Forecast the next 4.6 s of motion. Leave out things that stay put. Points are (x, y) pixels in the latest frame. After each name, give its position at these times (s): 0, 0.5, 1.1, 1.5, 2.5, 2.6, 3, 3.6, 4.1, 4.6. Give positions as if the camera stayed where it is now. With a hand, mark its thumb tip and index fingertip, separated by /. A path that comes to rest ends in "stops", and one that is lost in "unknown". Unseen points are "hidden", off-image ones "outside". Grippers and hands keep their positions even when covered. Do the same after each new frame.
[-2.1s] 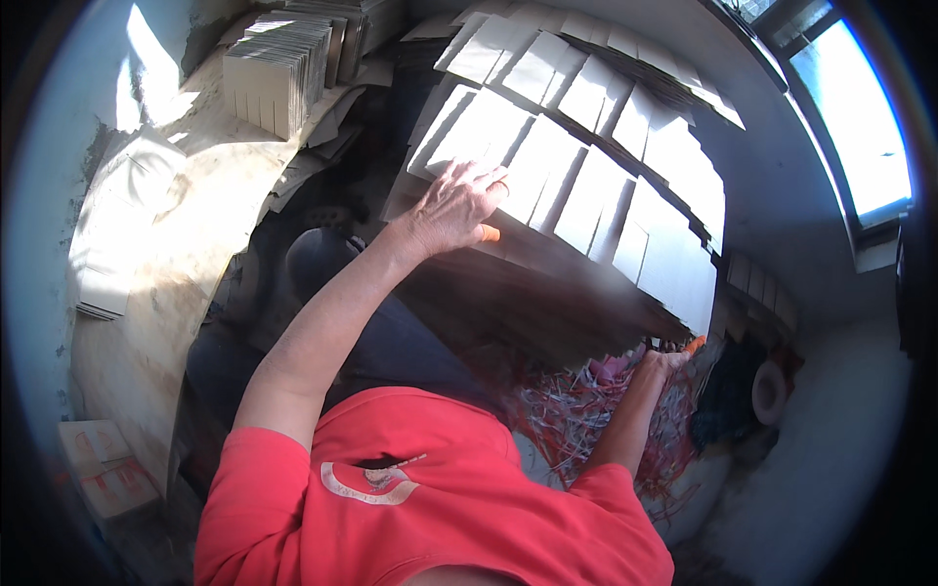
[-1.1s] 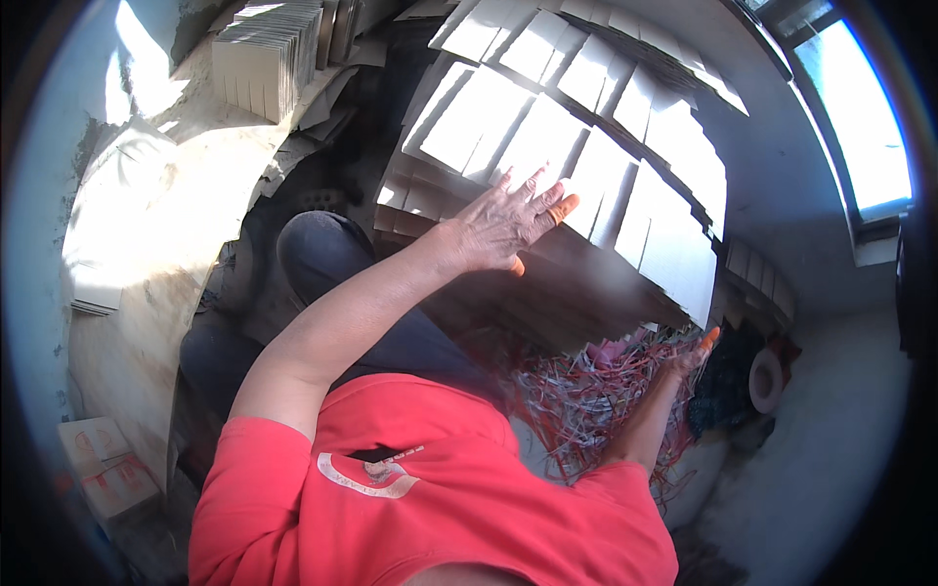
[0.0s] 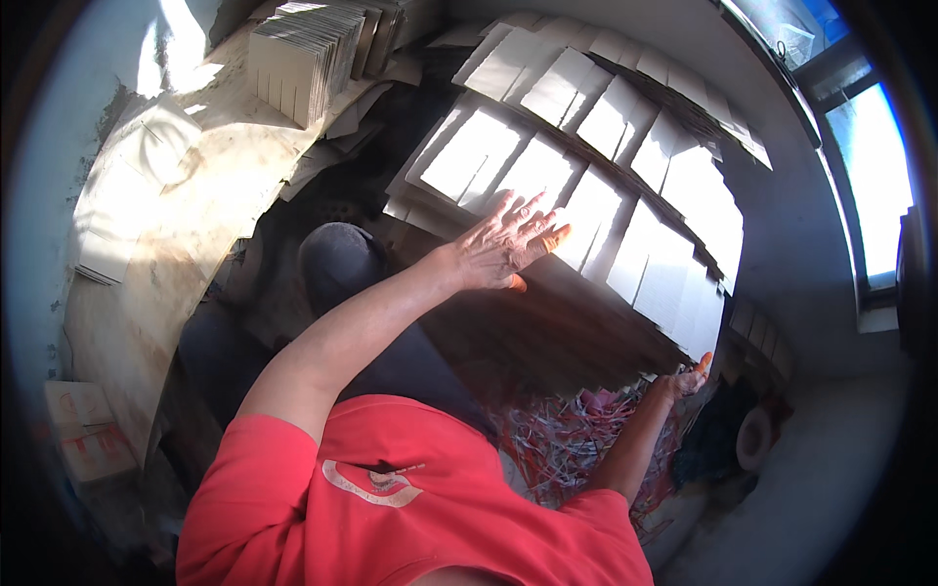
thick stack of short slotted cardboard dividers: (305, 59) (305, 59) (305, 59) (305, 59) (305, 59) (306, 50) (287, 54) (263, 85) (259, 102) (270, 106)
loose short slotted cardboard divider: hidden hidden hidden hidden hidden hidden (241, 23) (241, 23) (241, 23) (330, 19)
left hand: (523, 284)/(574, 224) (495, 259)/(496, 172) unknown
right hand: (703, 356)/(712, 361) (706, 375)/(714, 376) (476, 207)/(481, 184) (330, 156)/(346, 127) (419, 18)/(424, 14) (407, 19)/(413, 16) (348, 30)/(349, 29) (327, 25)/(330, 34) (307, 50)/(307, 53) (415, 31)/(425, 31)

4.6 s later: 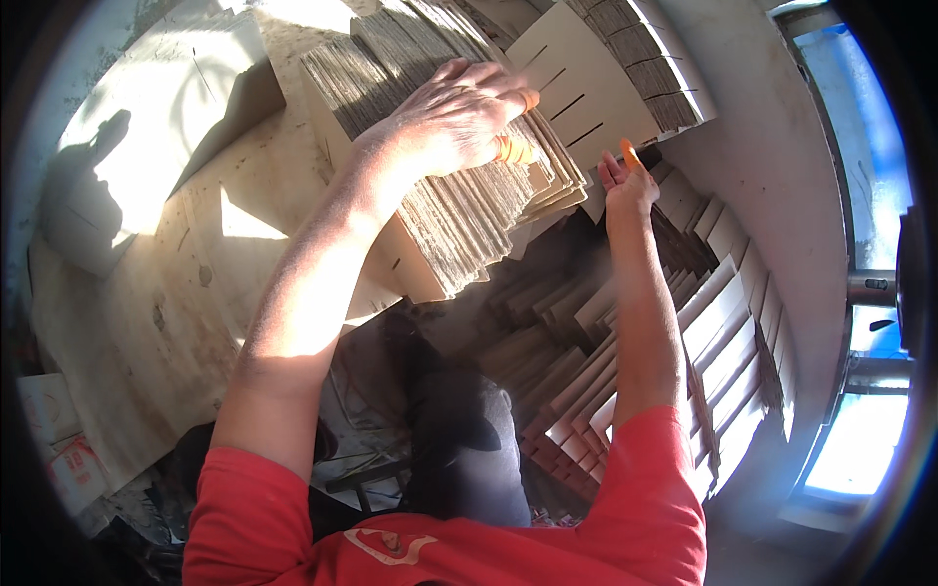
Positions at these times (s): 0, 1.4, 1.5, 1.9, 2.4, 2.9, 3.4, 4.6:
thick stack of short slotted cardboard dividers: (437, 164) (435, 158) (434, 158) (434, 158) (433, 159) (431, 155) (426, 159) (415, 145)
smaller stack of short slotted cardboard dividers: (655, 59) (655, 59) (655, 59) (655, 59) (615, 72) (586, 60) (554, 70) (560, 63)
loose short slotted cardboard divider: (580, 88) (550, 128) (545, 128) hidden hidden hidden hidden hidden
left hand: (509, 135)/(526, 93) (515, 138)/(526, 94) (525, 134)/(535, 81) (529, 150)/(532, 104) (527, 147)/(526, 107) (517, 143)/(521, 108) (519, 149)/(523, 102) (340, 141)/(299, 118)
right hand: (631, 156)/(637, 159) (590, 96)/(547, 109) (579, 95)/(539, 111) (644, 102)/(632, 101) (684, 76)/(677, 108) (595, 111)/(646, 105) (640, 112)/(674, 105) (576, 95)/(598, 67)

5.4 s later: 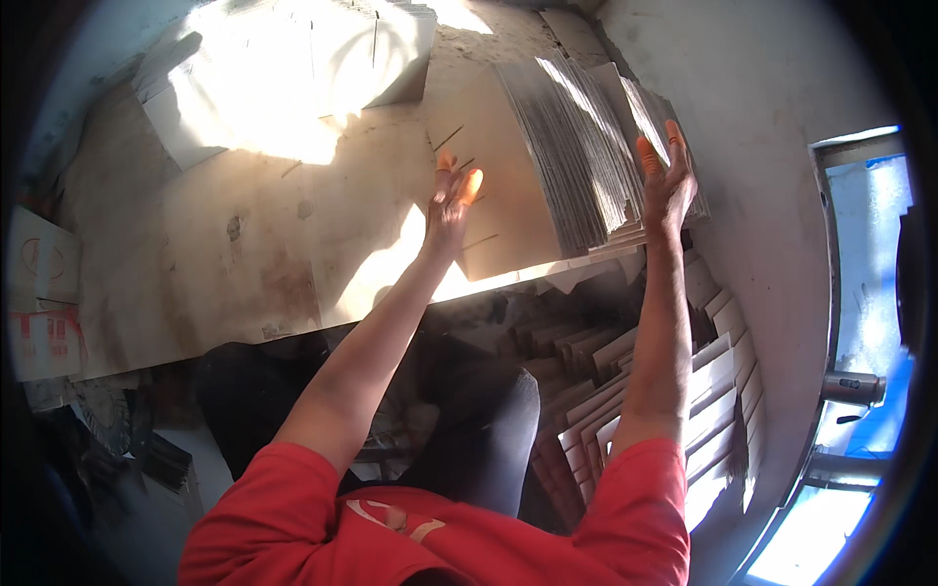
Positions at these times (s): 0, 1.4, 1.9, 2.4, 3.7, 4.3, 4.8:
stack of long slotted cardboard dividers: (286, 76) (286, 76) (286, 76) (286, 76) (290, 66) (266, 92) (273, 99)
left hand: (474, 174)/(452, 152) (254, 420)/(238, 402) (267, 394)/(250, 375) (272, 383)/(246, 346) outside (242, 66)/(222, 35) (250, 121)/(225, 72)
right hand: (637, 142)/(662, 122) (373, 493)/(382, 489) (376, 463)/(382, 454) (335, 418)/(332, 403) (307, 115)/(290, 128) (295, 177)/(280, 172) (446, 34)/(460, 45)

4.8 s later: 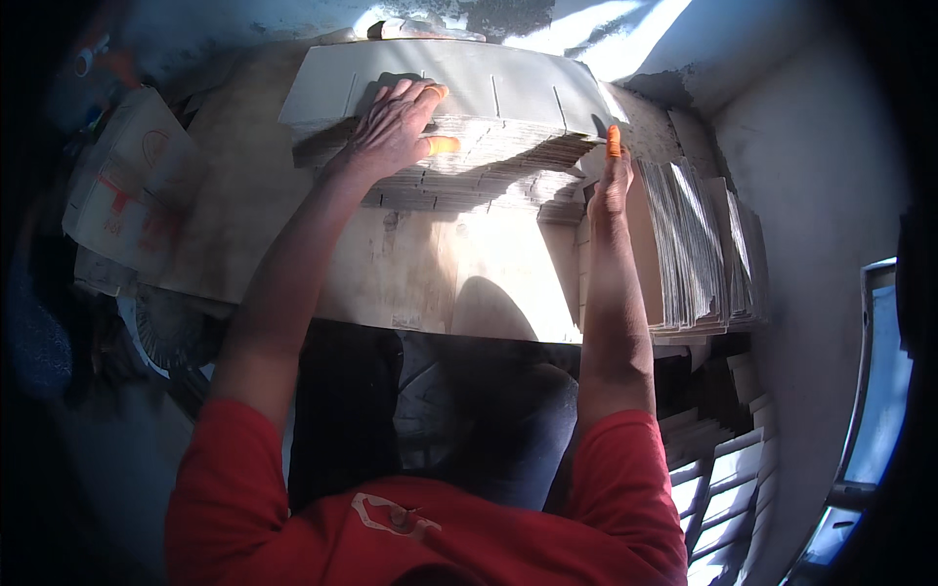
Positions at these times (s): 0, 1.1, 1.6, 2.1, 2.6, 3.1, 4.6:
stack of long slotted cardboard dividers: (454, 129) (449, 128) (433, 125) (428, 135) (442, 136) (444, 137) (423, 135)
left hand: (450, 143)/(438, 93) (433, 59)/(430, 41) (397, 40)/(385, 18) (265, 127)/(287, 126) (281, 144)/(290, 148) (314, 147)/(308, 143) (393, 368)/(380, 347)
right hand: (610, 130)/(611, 137) (536, 179)/(527, 175) (616, 90)/(582, 98) (590, 121)/(576, 127) (610, 126)/(584, 131) (584, 138)/(567, 145) (631, 261)/(663, 245)

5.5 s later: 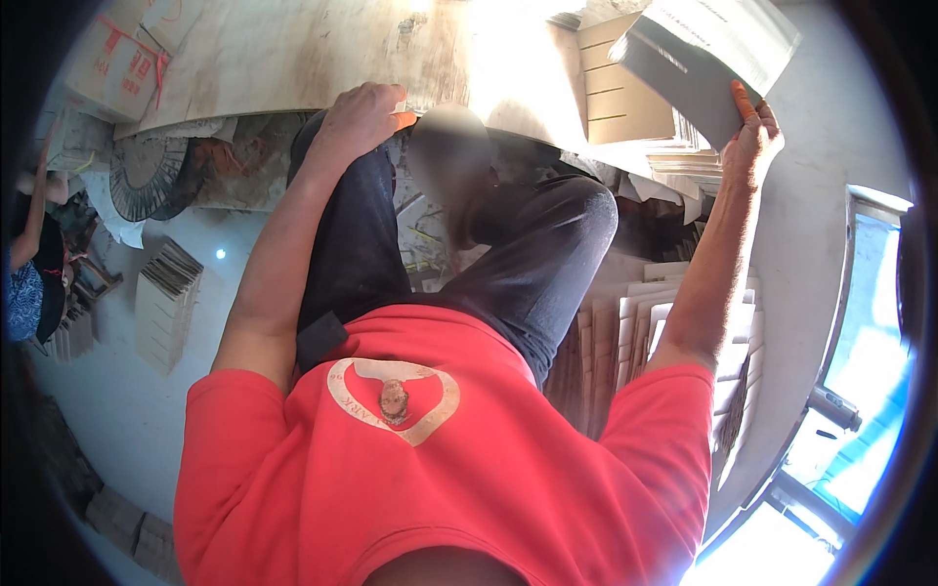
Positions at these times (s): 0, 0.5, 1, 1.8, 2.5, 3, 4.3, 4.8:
short slotted cardboard divider: (706, 51) (732, 116) (750, 99) (807, 60) outside (720, 31) (688, 25) (669, 14)
left hand: (409, 117)/(385, 111) (413, 117)/(400, 103) (389, 112)/(378, 98) (380, 95)/(369, 40) outside outside unknown
right hand: (743, 86)/(746, 87) (770, 126)/(768, 125) (755, 112)/(756, 106) (775, 132)/(779, 129) (689, 64)/(682, 59) (693, 57)/(689, 59) (678, 53)/(673, 54) (654, 37)/(648, 41)

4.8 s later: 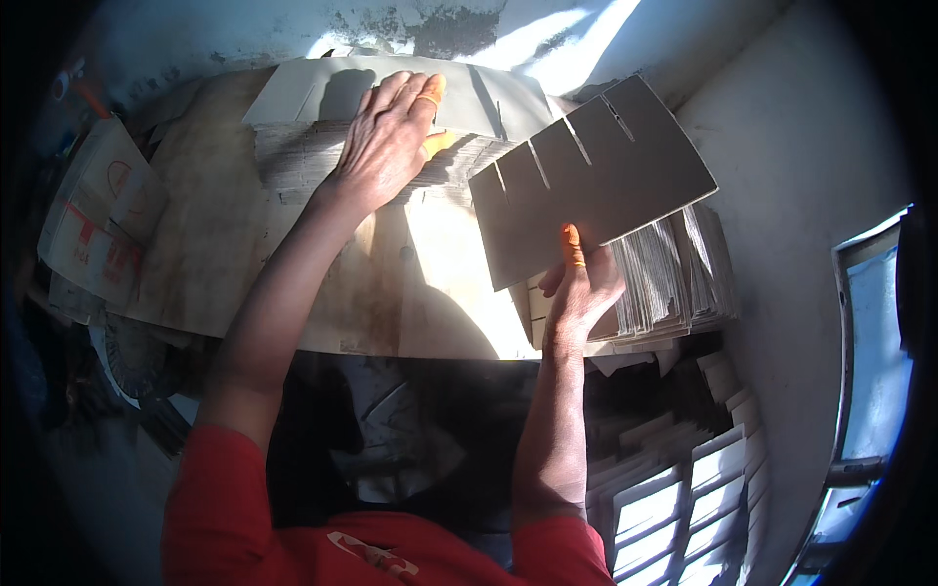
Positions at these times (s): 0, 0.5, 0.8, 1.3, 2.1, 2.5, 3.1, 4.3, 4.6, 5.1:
short slotted cardboard divider: (592, 182) (593, 179) (591, 181) (597, 176) (594, 172) (567, 173) (574, 174) (561, 173) (563, 181) (556, 180)
long slotted cardboard divider: (399, 91) (397, 90) (388, 97) (382, 139) (367, 207) (408, 262) (410, 256) (401, 277) hidden hidden
long slotted cardboard divider: hidden hidden hidden (400, 93) (400, 93) (400, 93) (392, 94) (354, 169) (377, 230) (436, 229)
left hand: (444, 138)/(440, 81) (441, 127)/(448, 110) (451, 139)/(459, 121) (457, 192)/(461, 177) (463, 268)/(466, 255) (487, 181)/(472, 124) (460, 133)/(461, 119) (459, 225)/(459, 216) (476, 288)/(485, 248) (465, 129)/(466, 116)
right hand: (574, 228)/(570, 232) (575, 229)/(570, 230) (571, 232)/(571, 230) (567, 238)/(570, 230) (554, 242)/(560, 231) (539, 233)/(537, 234) (541, 234)/(542, 235) (547, 225)/(547, 228) (542, 230)/(539, 237) (530, 228)/(531, 240)

